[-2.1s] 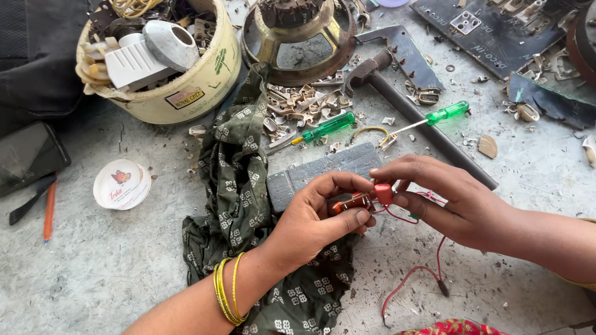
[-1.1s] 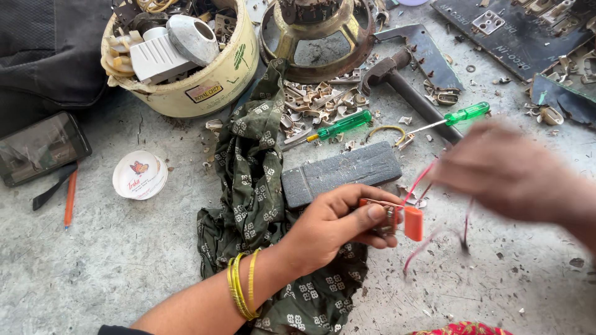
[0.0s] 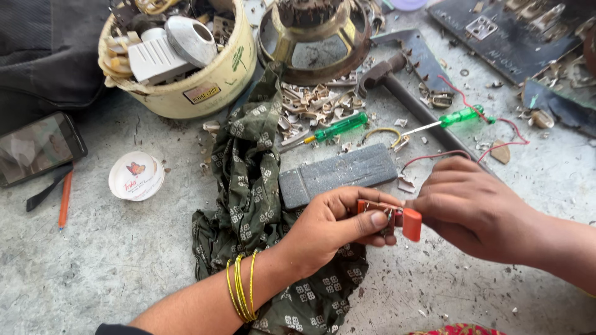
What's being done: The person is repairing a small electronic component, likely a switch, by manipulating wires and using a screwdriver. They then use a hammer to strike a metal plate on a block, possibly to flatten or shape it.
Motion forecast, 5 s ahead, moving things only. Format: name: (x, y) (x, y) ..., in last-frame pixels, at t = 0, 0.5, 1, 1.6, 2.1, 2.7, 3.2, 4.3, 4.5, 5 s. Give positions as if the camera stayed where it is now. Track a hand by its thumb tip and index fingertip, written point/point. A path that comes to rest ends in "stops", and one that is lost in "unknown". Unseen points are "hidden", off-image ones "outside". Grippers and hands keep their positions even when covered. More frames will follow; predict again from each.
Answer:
small circuit board with orange capacitors: (389, 220) (382, 203) (360, 179) (362, 177) (356, 173) (357, 171) (357, 176) (358, 181) (357, 183) (359, 178)
green screwdriver: (446, 121) (451, 118) (447, 186) (448, 186) (433, 188) (422, 193) (435, 194) (441, 188) (455, 185) (454, 182)
red wire with green tape: (449, 213) (458, 212) (426, 193) (424, 194) (420, 195) (406, 206) (417, 203) stops
left hand: (378, 216)/(396, 206) (369, 205)/(389, 183) (348, 184)/(360, 159) (350, 184)/(360, 159) (346, 181)/(356, 156) (347, 178)/(357, 154) (347, 183)/(357, 159) (348, 186)/(358, 166) (349, 187)/(359, 166) (350, 187)/(357, 162)
right hand: (422, 224)/(412, 209) (463, 119)/(449, 98) (470, 209)/(432, 180) (462, 214)/(418, 173) (435, 203)/(404, 175) (427, 198)/(399, 179) (446, 223)/(405, 175) (451, 205)/(408, 182) (457, 208)/(418, 182) (461, 209)/(425, 183)

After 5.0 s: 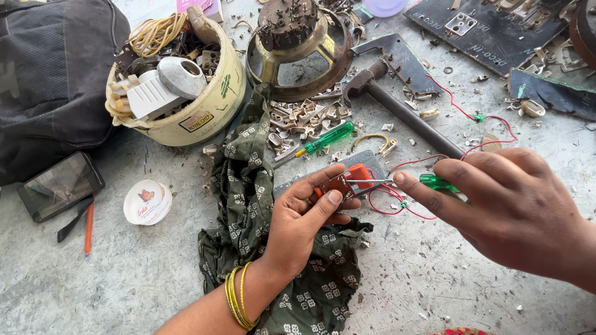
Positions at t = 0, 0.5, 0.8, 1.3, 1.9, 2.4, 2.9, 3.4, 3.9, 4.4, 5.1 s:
small circuit board with orange capacitors: (344, 184) (341, 183) (345, 189) (358, 200) (355, 202) (376, 229) (400, 244) (414, 256) (417, 263) (375, 219) (367, 218)
green screwdriver: (426, 181) (418, 190) (422, 185) (424, 193) (437, 141) (425, 110) stops
red wire with green tape: (403, 205) (402, 202) (404, 205) (395, 223) (412, 221) (416, 208) (454, 178) (488, 195) (494, 203) (424, 157) (418, 171)
left hand: (334, 194)/(341, 169) (333, 195)/(340, 170) (335, 198)/(345, 175) (345, 205)/(356, 183) (346, 206)/(357, 184) (364, 226)/(381, 213) (387, 244)/(406, 230) (402, 265)/(423, 243) (399, 268)/(420, 244) (366, 222)/(383, 206) (359, 216)/(376, 200)
right hand: (445, 205)/(401, 184) (430, 210)/(386, 182) (430, 205)/(393, 183) (426, 199)/(394, 187) (423, 176)/(407, 149) (420, 204)/(431, 216) (471, 152)/(484, 193) (490, 164)/(523, 207) (497, 166)/(526, 210) (428, 177)/(421, 149) (440, 128)/(431, 100)

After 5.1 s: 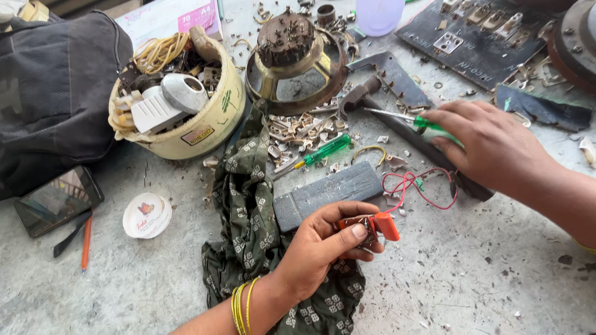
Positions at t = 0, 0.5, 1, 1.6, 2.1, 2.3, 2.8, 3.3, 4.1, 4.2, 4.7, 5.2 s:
small circuit board with orange capacitors: (369, 228) (363, 233) (357, 246) (369, 258) (385, 287) (395, 285) (392, 260) (386, 254) (379, 252) (385, 250) (380, 261) (371, 239)
green screwdriver: (421, 123) (423, 151) (414, 162) stops
red wire with green tape: (418, 182) (419, 194) (402, 214) (426, 226) (421, 283) (433, 271) (451, 206) (423, 185) (420, 245) (432, 231) (416, 238) (422, 236)
left hand: (362, 227)/(377, 211) (356, 224)/(366, 217) (359, 235)/(355, 234) (389, 277)/(385, 250) (403, 300)/(395, 292) (404, 296)/(395, 282) (393, 270)/(402, 251) (382, 254)/(399, 239) (371, 246)/(388, 236) (369, 245)/(390, 233) (378, 260)/(388, 245) (362, 229)/(381, 224)
right hand: (437, 141)/(428, 113) (442, 161)/(433, 142) (409, 232)/(384, 206) (447, 209)/(451, 235) (452, 253)/(476, 265) (470, 228)/(487, 245) (460, 183)/(472, 215) (431, 218)/(425, 175) (421, 252)/(416, 232) (429, 243)/(426, 227) (420, 247)/(413, 233) (439, 256)/(441, 247)

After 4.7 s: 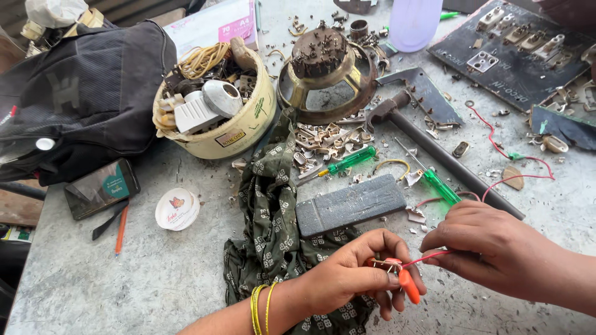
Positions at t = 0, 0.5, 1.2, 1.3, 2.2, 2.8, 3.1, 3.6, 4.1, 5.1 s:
small circuit board with orange capacitors: (396, 274) (387, 252) (443, 308) (438, 308) (348, 209) (365, 236) (370, 247) (354, 249) (374, 260) (216, 86)
red wire with green tape: (433, 255) (440, 253) (469, 299) (533, 280) (586, 174) (541, 162) (478, 209) (403, 215) (401, 249) (461, 182)
left hand: (393, 273)/(405, 259) (379, 241)/(398, 239) (425, 312)/(435, 301) (430, 316)/(439, 300) (342, 231)/(339, 185) (357, 247)/(370, 221) (371, 261)/(378, 235) (355, 242)/(367, 236) (374, 271)/(383, 245) (346, 160)/(337, 119)
right hand: (437, 265)/(430, 250) (456, 276)/(459, 268) (507, 241)/(529, 280) (534, 233)/(551, 272) (587, 178)/(566, 169) (536, 186)/(532, 142) (470, 216)/(457, 188) (413, 235)/(392, 213) (408, 265)/(396, 235) (485, 213)/(442, 172)

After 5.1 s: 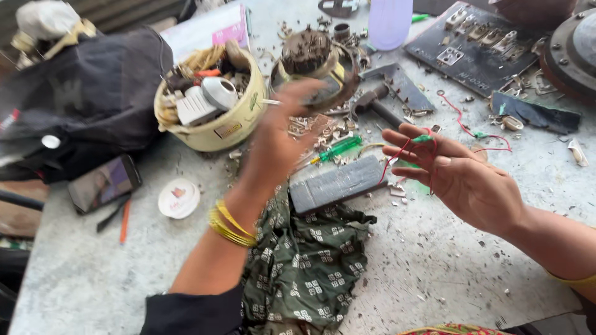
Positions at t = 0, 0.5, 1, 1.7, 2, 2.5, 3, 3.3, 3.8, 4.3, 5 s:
red wire with green tape: (421, 140) (410, 168) (191, 25) (190, 62) (190, 62) (190, 62) (190, 62) (190, 62) (190, 62) (190, 62) hidden
red wire with ring terminal and black sleeve: (494, 150) (494, 150) (494, 150) (494, 150) (494, 150) (494, 150) (480, 161) (467, 174) (465, 177) (423, 168) (168, 72)
short yellow wire: (372, 145) (372, 145) (372, 145) (372, 145) (393, 155) (468, 82) (457, 124) (427, 135) (421, 139) (394, 158) hidden
left hand: (326, 128)/(317, 92) (398, 168)/(413, 138) (195, 33)/(192, 16) (310, 89)/(306, 63) (394, 157)/(396, 137) (400, 163)/(409, 139) (403, 176)/(394, 172) (409, 153)/(410, 142) (402, 144)/(410, 140) (420, 167)/(436, 137) (179, 55)/(170, 44)
right hand: (440, 164)/(406, 135) (422, 169)/(420, 155) (417, 163)/(405, 148) (412, 171)/(398, 161) (416, 176)/(407, 163) (473, 105)/(478, 101) (460, 111)/(463, 107) (438, 135)/(431, 130) (434, 151)/(424, 133) (426, 165)/(417, 147) (487, 98)/(484, 81)

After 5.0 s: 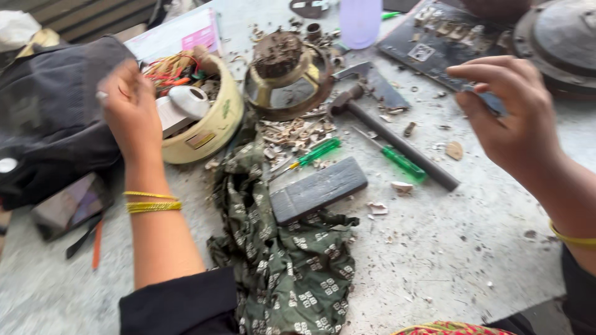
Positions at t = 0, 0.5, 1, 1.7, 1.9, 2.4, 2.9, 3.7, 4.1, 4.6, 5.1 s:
green screwdriver: (391, 154) (391, 154) (391, 154) (388, 154) (400, 161) (385, 148) (404, 139) (399, 128) (408, 133) (405, 130) (403, 125)
red wire with ring terminal and black sleeve: (130, 88) (163, 73) stops
hammer with dark handle: (385, 130) (385, 130) (385, 130) (385, 130) (385, 130) (385, 130) (376, 120) (377, 112) (390, 117) (383, 116) (391, 116)
grey rectangular block: (319, 190) (319, 190) (319, 190) (319, 190) (319, 190) (319, 190) (319, 190) (319, 190) (319, 190) (314, 189) (336, 198)
left hand: (141, 70)/(130, 58) (173, 90)/(105, 42) (388, 170)/(387, 150) (340, 110)/(336, 112) (278, 52)/(272, 56) (277, 70)/(267, 46) (323, 155)/(318, 126) (280, 170)/(278, 163) (294, 175)/(296, 158) (326, 208)/(309, 168) (347, 220)/(336, 176)
right hand: (461, 97)/(456, 81) (436, 124)/(439, 120) (403, 167)/(398, 154) (395, 169)/(390, 153) (391, 180)/(384, 161) (408, 171)/(394, 157) (396, 168)/(388, 153) (414, 148)/(405, 141) (430, 143)/(428, 138) (424, 142)/(418, 132) (491, 80)/(470, 69)

